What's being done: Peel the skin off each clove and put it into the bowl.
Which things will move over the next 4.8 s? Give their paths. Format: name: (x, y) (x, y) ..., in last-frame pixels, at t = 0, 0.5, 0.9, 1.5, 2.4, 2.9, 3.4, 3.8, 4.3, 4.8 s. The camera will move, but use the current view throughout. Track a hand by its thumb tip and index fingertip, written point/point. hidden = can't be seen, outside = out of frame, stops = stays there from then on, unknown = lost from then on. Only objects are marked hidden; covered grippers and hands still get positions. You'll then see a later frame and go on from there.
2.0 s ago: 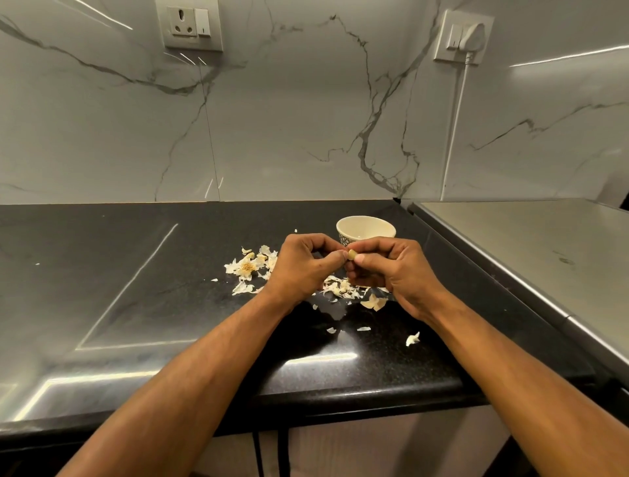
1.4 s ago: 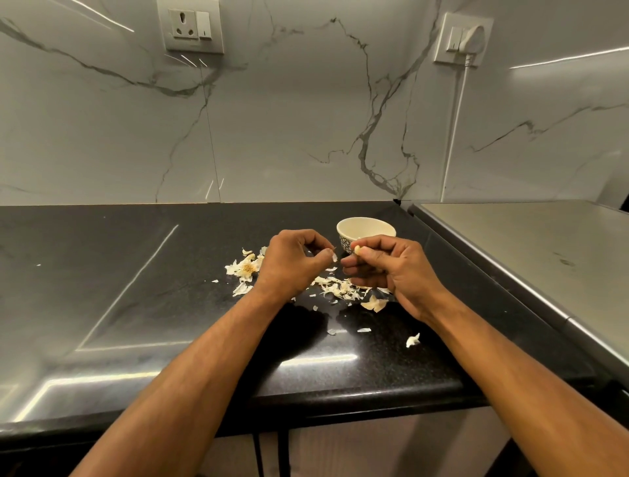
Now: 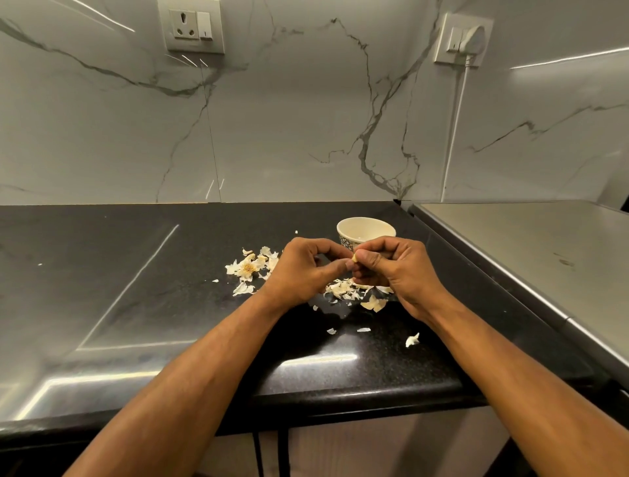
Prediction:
small garlic clove: (355, 259) (352, 263) (356, 257) (354, 261) (350, 259) (353, 256) (351, 257) (351, 260) (384, 228) hidden
left hand: (352, 261)/(351, 257) (349, 263)/(352, 263) (345, 256)/(347, 260) (349, 260)/(351, 258) (344, 256)/(349, 254) (348, 256)/(348, 260) (350, 256)/(349, 262) (343, 256)/(348, 265) (340, 267)/(343, 264) (343, 271)/(348, 271)
right hand: (358, 256)/(354, 253) (356, 260)/(353, 259) (361, 255)/(353, 252) (356, 260)/(351, 257) (356, 260)/(350, 256) (357, 257)/(350, 255) (357, 260)/(349, 255) (356, 262)/(347, 256) (386, 228)/(384, 222) (389, 218)/(384, 213)

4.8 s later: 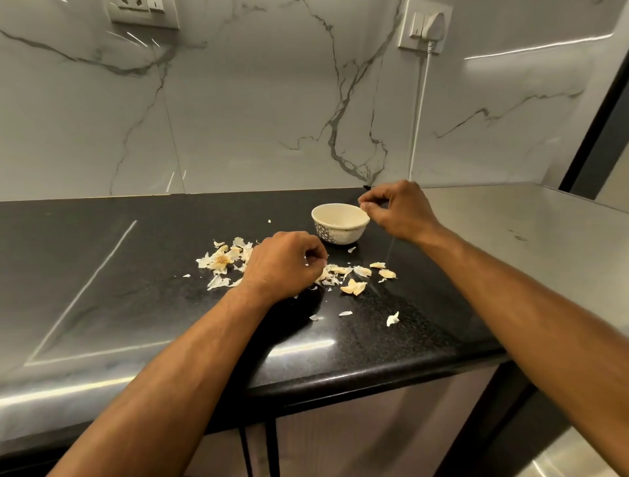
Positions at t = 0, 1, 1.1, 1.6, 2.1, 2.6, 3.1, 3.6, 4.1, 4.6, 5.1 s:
plump garlic clove: (387, 273) (342, 238) (332, 241) (324, 241) (331, 239) (325, 241) (324, 247) (335, 233) (328, 249) (325, 252) (328, 246)
left hand: (321, 257)/(326, 257) (328, 250)/(330, 246) (326, 246)/(328, 244) (322, 243)/(323, 247) (320, 239)/(322, 243) (326, 239)/(327, 237) (318, 243)/(320, 248) (308, 245)/(311, 250) (323, 246)/(325, 246) (321, 257)/(317, 261) (317, 247)/(318, 252)
right hand: (363, 202)/(359, 197) (341, 246)/(337, 238) (332, 242)/(330, 237) (326, 239)/(326, 239) (335, 241)/(327, 241) (327, 244)/(324, 236) (325, 250)/(325, 245) (337, 237)/(334, 232) (330, 248)/(330, 245) (326, 254)/(325, 247) (337, 244)/(328, 243)

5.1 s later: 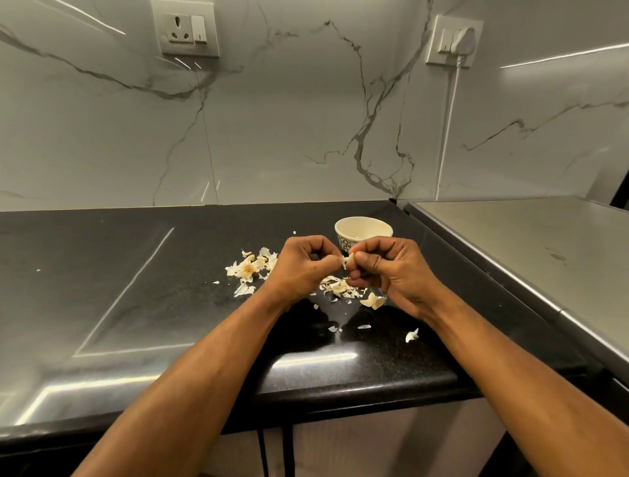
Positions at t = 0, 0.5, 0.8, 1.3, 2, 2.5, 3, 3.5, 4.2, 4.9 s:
left hand: (338, 260)/(339, 265) (335, 269)/(343, 269) (349, 262)/(349, 262) (345, 259)/(345, 261) (338, 258)/(342, 263) (345, 259)/(348, 254) (351, 264)/(354, 264) (340, 273)/(343, 277) (335, 256)/(339, 260) (334, 268)/(335, 273)

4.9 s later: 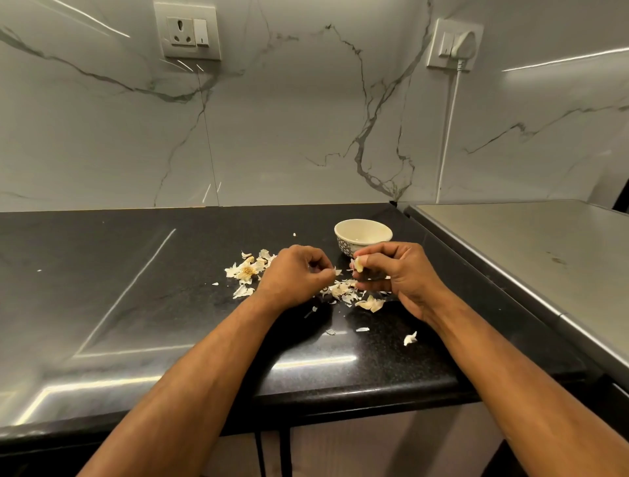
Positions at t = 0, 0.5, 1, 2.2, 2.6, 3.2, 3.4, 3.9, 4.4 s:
plump garlic clove: (359, 264) (350, 266) (346, 264) (346, 267) (351, 265) (351, 265) (353, 265) (349, 266) (354, 266)
left hand: (333, 271)/(334, 275) (354, 272)/(346, 272) (346, 265)/(344, 265) (335, 256)/(333, 264) (343, 258)/(344, 266) (335, 255)/(337, 261) (331, 252)/(334, 259) (342, 256)/(346, 260) (327, 249)/(326, 254)
right hand: (357, 260)/(354, 259) (353, 264)/(350, 262) (349, 267)/(348, 264) (352, 269)/(348, 265) (354, 264)/(353, 262) (348, 270)/(347, 253) stops

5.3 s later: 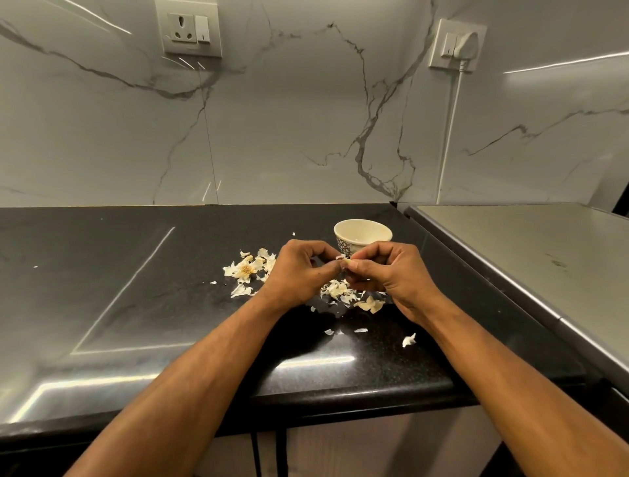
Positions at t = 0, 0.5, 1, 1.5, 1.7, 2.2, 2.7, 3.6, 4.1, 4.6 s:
left hand: (345, 261)/(346, 264) (343, 260)/(343, 263) (343, 255)/(346, 262) (344, 254)/(342, 261) (344, 252)/(342, 261) (340, 248)/(341, 257) (355, 262)/(347, 261) (334, 257)/(341, 259) (350, 266)/(346, 261) (340, 255)/(342, 258)
right hand: (349, 265)/(350, 263) (353, 265)/(347, 258) (348, 266)/(347, 261) (347, 265)/(348, 260) (349, 263)/(349, 258) (358, 253)/(359, 250) (357, 254)/(358, 253) (354, 259)/(351, 257) (349, 265)/(348, 263) (352, 262)/(351, 259)

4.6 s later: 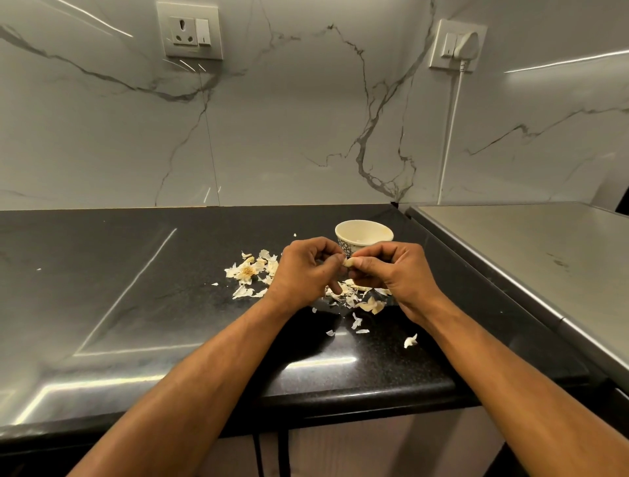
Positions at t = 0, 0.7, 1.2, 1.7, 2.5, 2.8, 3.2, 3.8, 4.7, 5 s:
plump garlic clove: (348, 263) (350, 260) (347, 257) (349, 265) (350, 265) (359, 255) (374, 225) hidden hidden hidden
slender garlic clove: hidden hidden hidden hidden hidden hidden (389, 280) (389, 280) (341, 262) (337, 249)
left hand: (341, 256)/(343, 259) (349, 261)/(348, 265) (347, 264)/(346, 256) (351, 271)/(347, 265) (348, 272)/(346, 268) (349, 270)/(345, 266) (344, 271)/(344, 269) (336, 269)/(340, 267) (339, 262)/(340, 262) (328, 247)/(329, 251)
right hand: (353, 263)/(352, 260) (351, 263)/(353, 259) (359, 258)/(355, 252) (353, 264)/(351, 262) (355, 260)/(350, 262) (365, 250)/(360, 251) (378, 220)/(375, 217) (367, 258)/(362, 252) (337, 267)/(343, 262) (354, 251)/(348, 255)

